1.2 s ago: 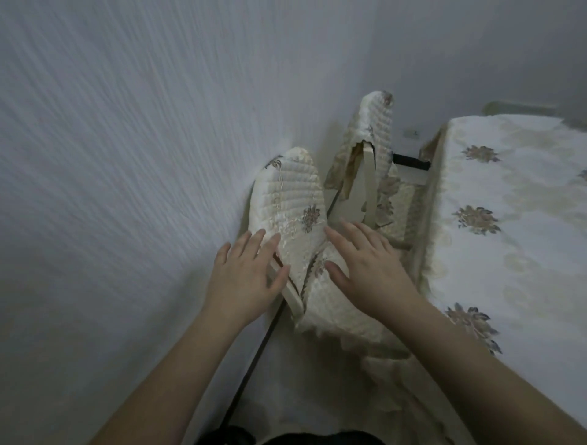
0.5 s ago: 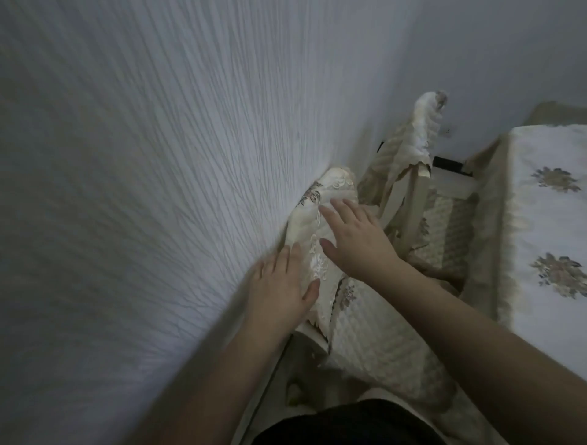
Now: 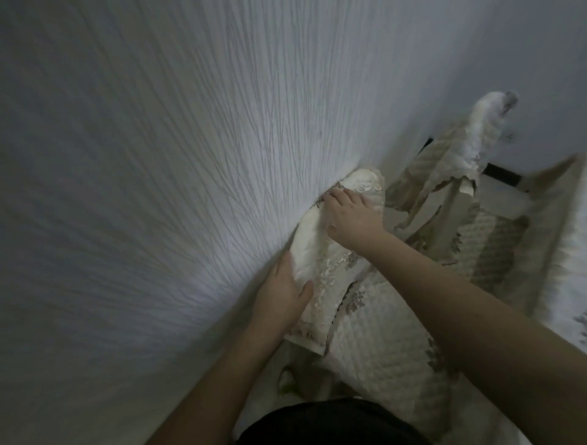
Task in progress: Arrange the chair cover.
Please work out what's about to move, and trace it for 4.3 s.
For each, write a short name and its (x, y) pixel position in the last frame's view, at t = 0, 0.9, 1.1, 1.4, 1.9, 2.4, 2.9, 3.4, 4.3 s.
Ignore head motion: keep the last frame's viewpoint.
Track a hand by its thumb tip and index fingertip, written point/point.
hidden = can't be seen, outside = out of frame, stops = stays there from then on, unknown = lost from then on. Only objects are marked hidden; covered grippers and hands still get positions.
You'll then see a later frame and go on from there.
chair with cream quilted cover: (328, 261) (336, 263) (344, 263) (353, 263) (355, 270) (378, 278) (399, 291) (403, 295) (402, 302)
left hand: (313, 280)/(294, 252) (320, 282)/(312, 249) (332, 279)/(321, 250) (351, 277)/(339, 252) (358, 294)/(344, 263) (385, 301)/(370, 271) (416, 317)/(404, 281) (412, 320)/(407, 292) (414, 310)/(400, 277)
right hand: (330, 225)/(328, 195) (347, 222)/(331, 198) (356, 222)/(344, 201) (372, 219)/(359, 198) (374, 229)/(361, 207) (402, 239)/(390, 216) (431, 252)/(417, 229) (440, 253)/(433, 213) (406, 239)/(458, 232)

